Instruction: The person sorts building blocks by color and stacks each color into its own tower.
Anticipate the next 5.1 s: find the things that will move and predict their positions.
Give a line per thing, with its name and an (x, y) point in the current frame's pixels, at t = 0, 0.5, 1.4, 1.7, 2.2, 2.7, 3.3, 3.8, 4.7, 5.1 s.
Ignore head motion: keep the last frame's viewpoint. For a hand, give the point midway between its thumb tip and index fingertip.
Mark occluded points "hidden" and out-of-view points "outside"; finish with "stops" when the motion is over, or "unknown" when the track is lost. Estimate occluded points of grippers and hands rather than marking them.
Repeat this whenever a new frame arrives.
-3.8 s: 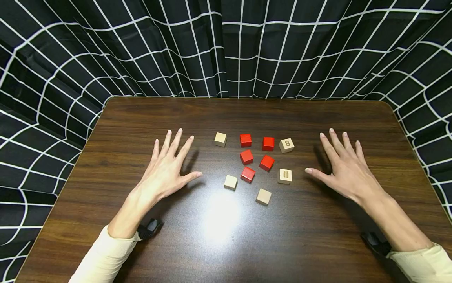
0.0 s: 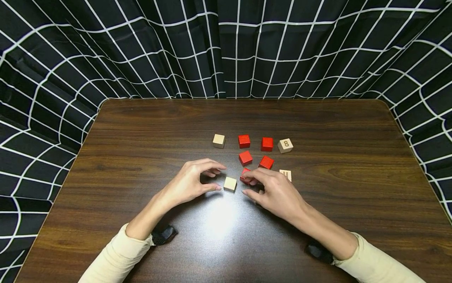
plain wooden cube: (230, 184) (230, 184) (230, 184) (230, 185) (231, 184) (227, 185) (220, 183) (211, 184) (198, 186) (195, 186)
left hand: (227, 179) (230, 182) (231, 184) (231, 184) (231, 184) (227, 184) (220, 184) (210, 184) (198, 186) (195, 187)
right hand: (247, 186) (245, 187) (240, 186) (240, 186) (240, 187) (236, 187) (230, 186) (221, 187) (208, 189) (205, 190)

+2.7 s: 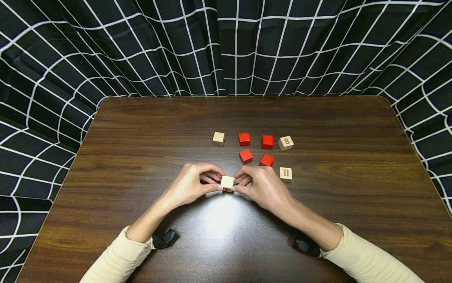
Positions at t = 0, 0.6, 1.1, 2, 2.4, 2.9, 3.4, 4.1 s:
plain wooden cube: (227, 183) (220, 182) (211, 182) (198, 185) (195, 185) (194, 188) stops
left hand: (227, 182) (220, 182) (210, 183) (198, 185) (195, 186) (194, 189) stops
right hand: (237, 186) (230, 184) (221, 185) (209, 188) (205, 189) (204, 192) stops

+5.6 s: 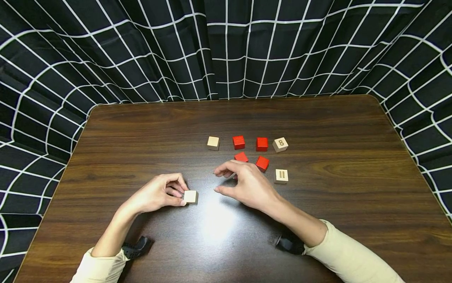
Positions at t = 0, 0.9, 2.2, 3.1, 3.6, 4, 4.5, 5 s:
plain wooden cube: (261, 199) (261, 199) (261, 199) (261, 200) (261, 200) (259, 200) (251, 196) (238, 192)
right hand: (219, 183) (244, 176) (267, 190) (267, 200) (267, 202) (264, 201) (256, 198) (243, 194)

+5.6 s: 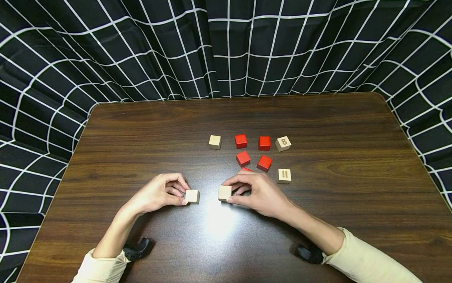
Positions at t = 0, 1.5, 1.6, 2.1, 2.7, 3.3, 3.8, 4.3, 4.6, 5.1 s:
plain wooden cube: (225, 193) (208, 193) (206, 194) stops
right hand: (229, 194) (213, 196) (212, 196) (210, 198) (209, 198) (208, 197) (210, 193) (219, 186) (225, 183) (240, 177)

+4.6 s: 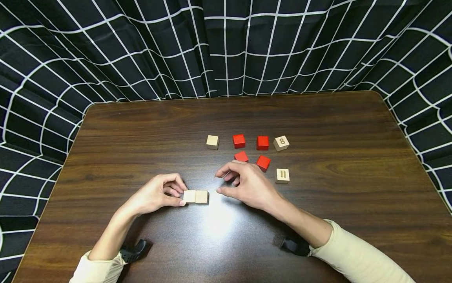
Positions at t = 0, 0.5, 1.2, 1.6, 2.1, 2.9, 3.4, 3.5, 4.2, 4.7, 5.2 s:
right hand: (223, 184) (237, 178) (253, 169) (261, 165) (272, 163) (286, 166) (286, 171) (285, 171) (285, 175) (285, 175) (282, 171)

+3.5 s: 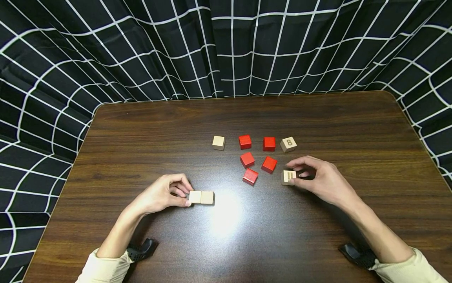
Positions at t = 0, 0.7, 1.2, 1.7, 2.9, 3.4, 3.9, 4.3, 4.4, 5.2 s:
wooden cube with equals sign: (289, 177) (289, 177) (289, 177) (286, 172) (267, 167) (255, 169) (244, 172) (236, 174) (233, 176) (217, 182)
right hand: (292, 173) (292, 177) (292, 177) (289, 173) (272, 169) (260, 171) (250, 175) (242, 177) (239, 179) (223, 184)

